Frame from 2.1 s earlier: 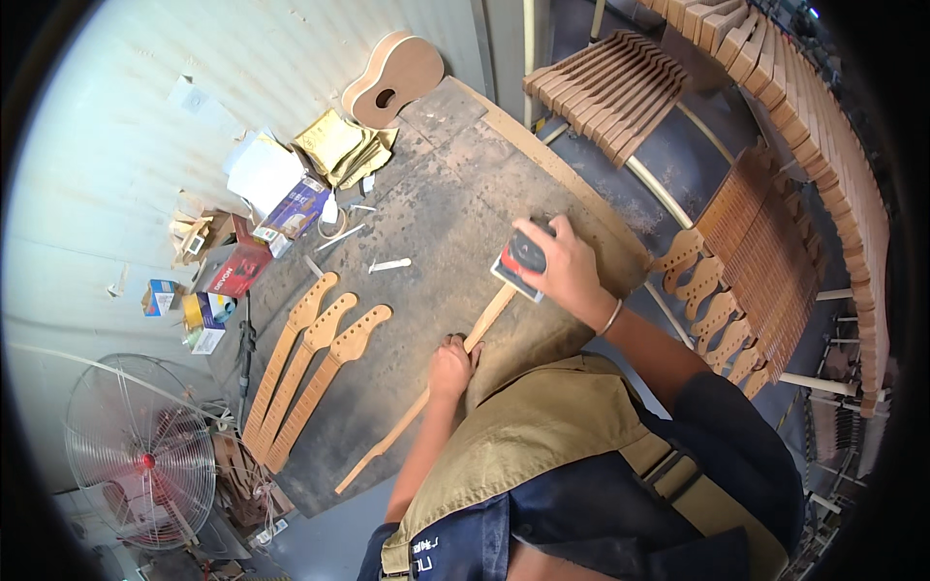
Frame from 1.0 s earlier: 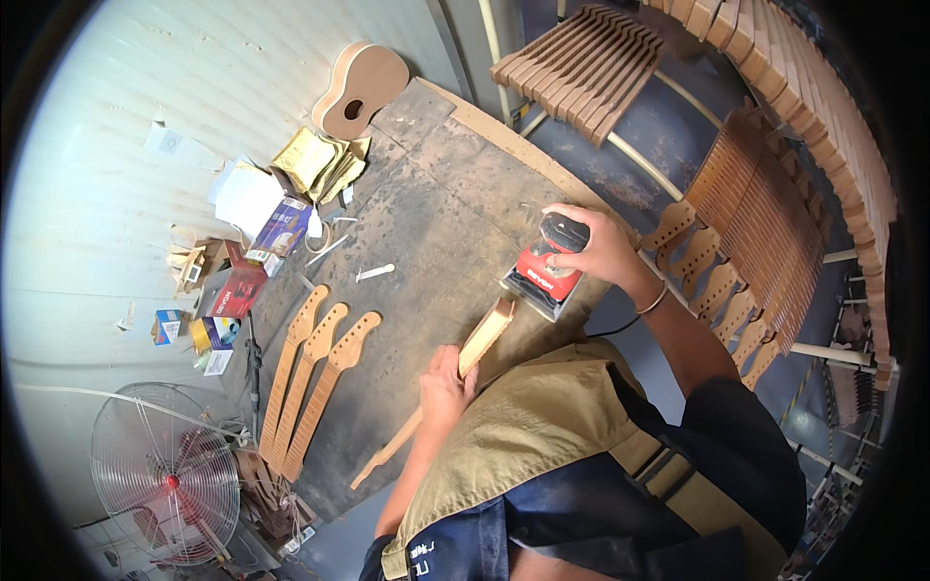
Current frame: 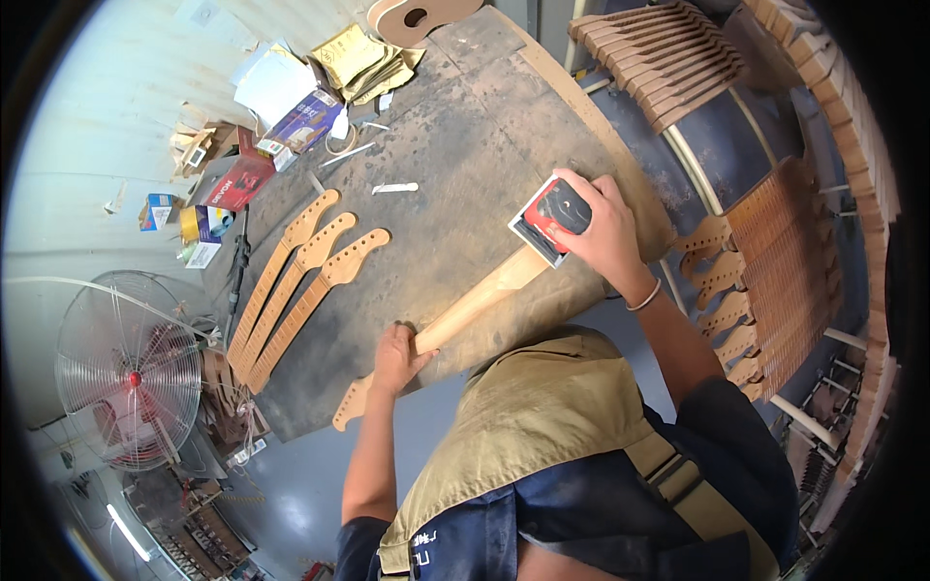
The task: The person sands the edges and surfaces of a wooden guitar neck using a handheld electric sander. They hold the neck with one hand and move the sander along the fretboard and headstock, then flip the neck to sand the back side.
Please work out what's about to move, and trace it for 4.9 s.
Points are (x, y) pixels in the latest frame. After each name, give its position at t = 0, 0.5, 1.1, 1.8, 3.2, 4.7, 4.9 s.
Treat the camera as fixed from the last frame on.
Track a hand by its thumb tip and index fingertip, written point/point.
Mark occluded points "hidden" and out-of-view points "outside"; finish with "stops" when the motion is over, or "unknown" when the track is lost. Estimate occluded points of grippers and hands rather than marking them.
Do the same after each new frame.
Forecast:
red and black electric sander: (552, 218) (519, 224) (520, 220) (515, 224) (489, 245) (468, 383) (467, 371)
light wooden guitar neck: (443, 328) (469, 332) (471, 326) (471, 324) (460, 336) (459, 390) (463, 387)
left hand: (433, 355)/(414, 338) (458, 351)/(453, 367) (458, 348)/(452, 366) (456, 347)/(451, 364) (454, 347)/(448, 364) (475, 401)/(470, 399) (474, 399)/(473, 398)
right hand: (555, 230)/(558, 175) (522, 231)/(518, 183) (519, 231)/(517, 185) (514, 235)/(511, 188) (484, 261)/(476, 211) (470, 402)/(455, 373) (472, 391)/(457, 361)

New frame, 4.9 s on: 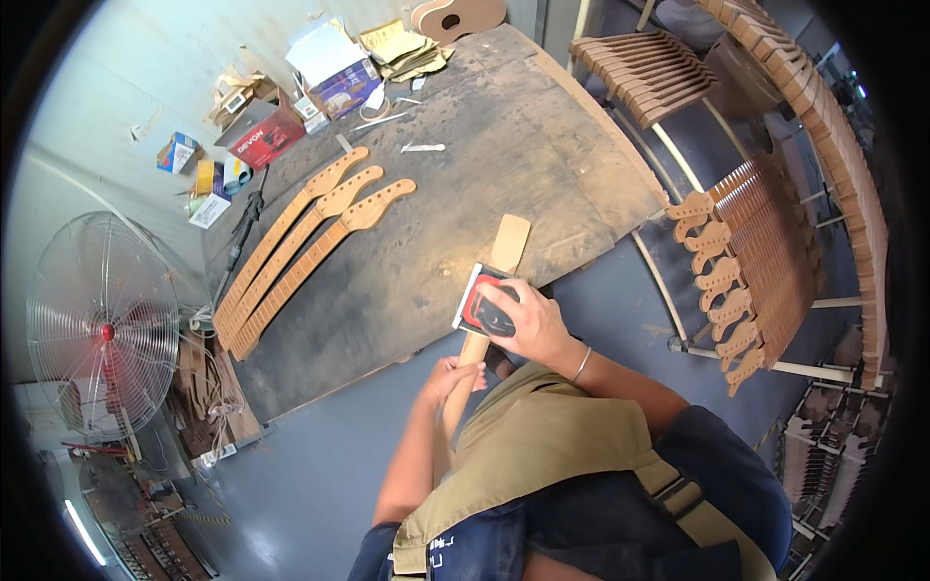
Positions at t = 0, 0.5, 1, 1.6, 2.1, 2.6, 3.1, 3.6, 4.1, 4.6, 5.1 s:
red and black electric sander: (490, 304) (501, 322) (511, 296) (513, 299) (510, 308) (504, 301) (498, 331) (501, 303) (498, 290) (497, 307) (502, 284)
right hand: (492, 332)/(482, 288) (514, 347)/(502, 302) (520, 325)/(521, 279) (521, 333)/(519, 287) (521, 333)/(517, 289) (513, 333)/(512, 288) (510, 358)/(498, 317) (512, 332)/(501, 290) (510, 318)/(503, 275) (512, 328)/(494, 289) (516, 310)/(504, 270)

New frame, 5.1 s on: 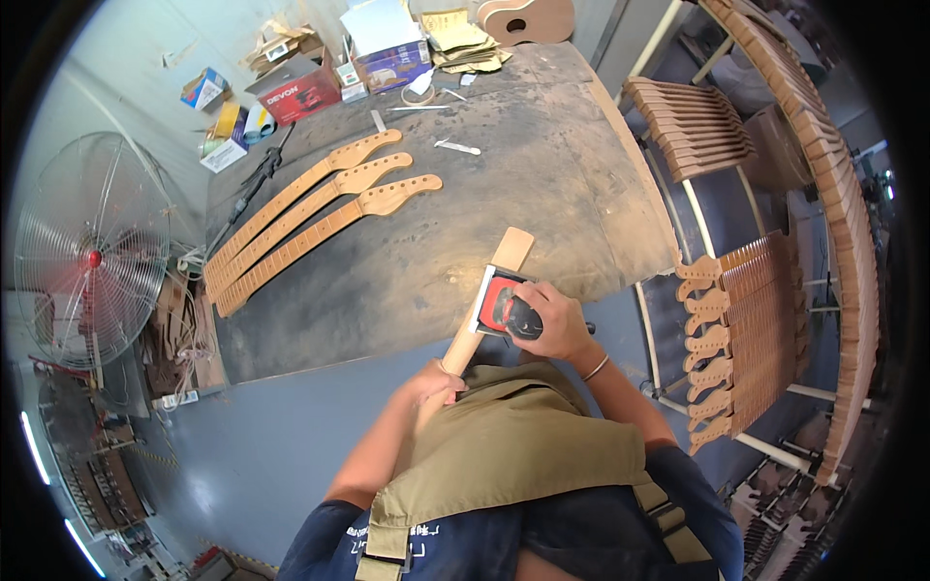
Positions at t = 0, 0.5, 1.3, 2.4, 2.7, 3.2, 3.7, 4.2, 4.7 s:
red and black electric sander: (506, 306) (488, 311) (491, 325) (506, 283) (598, 293) (629, 267) (525, 263) (454, 270) (455, 253)
light wooden guitar neck: (462, 349) (460, 355) (452, 359) (453, 340) (418, 255) (487, 204) (448, 273) (408, 304) (393, 302)
left hand: (467, 389)/(458, 384) (465, 386)/(458, 384) (462, 392)/(458, 388) (465, 376)/(456, 374) (433, 325)/(424, 325) (279, 244)/(374, 191) (323, 323)/(319, 317) (360, 357)/(330, 331) (353, 349)/(324, 323)
right hand: (513, 335)/(511, 294) (497, 336)/(498, 296) (503, 343)/(501, 303) (510, 304)/(513, 262) (601, 308)/(629, 267) (637, 289)/(665, 237) (543, 282)/(533, 221) (483, 282)/(435, 233) (477, 265)/(429, 217)

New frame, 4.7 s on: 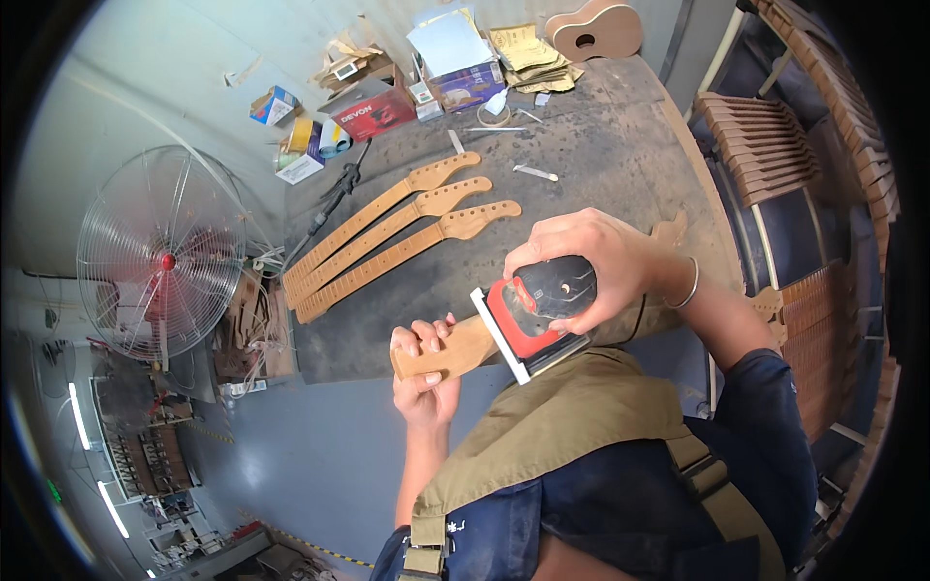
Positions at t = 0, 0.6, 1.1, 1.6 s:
light wooden guitar neck: (477, 338) (478, 339) (471, 352) (478, 362)
left hand: (437, 379)/(412, 354) (437, 380)/(411, 353) (443, 387)/(414, 361) (448, 401)/(416, 375)
right hand: (556, 319)/(516, 275) (554, 315)/(515, 270) (554, 311)/(506, 257) (555, 309)/(503, 265)

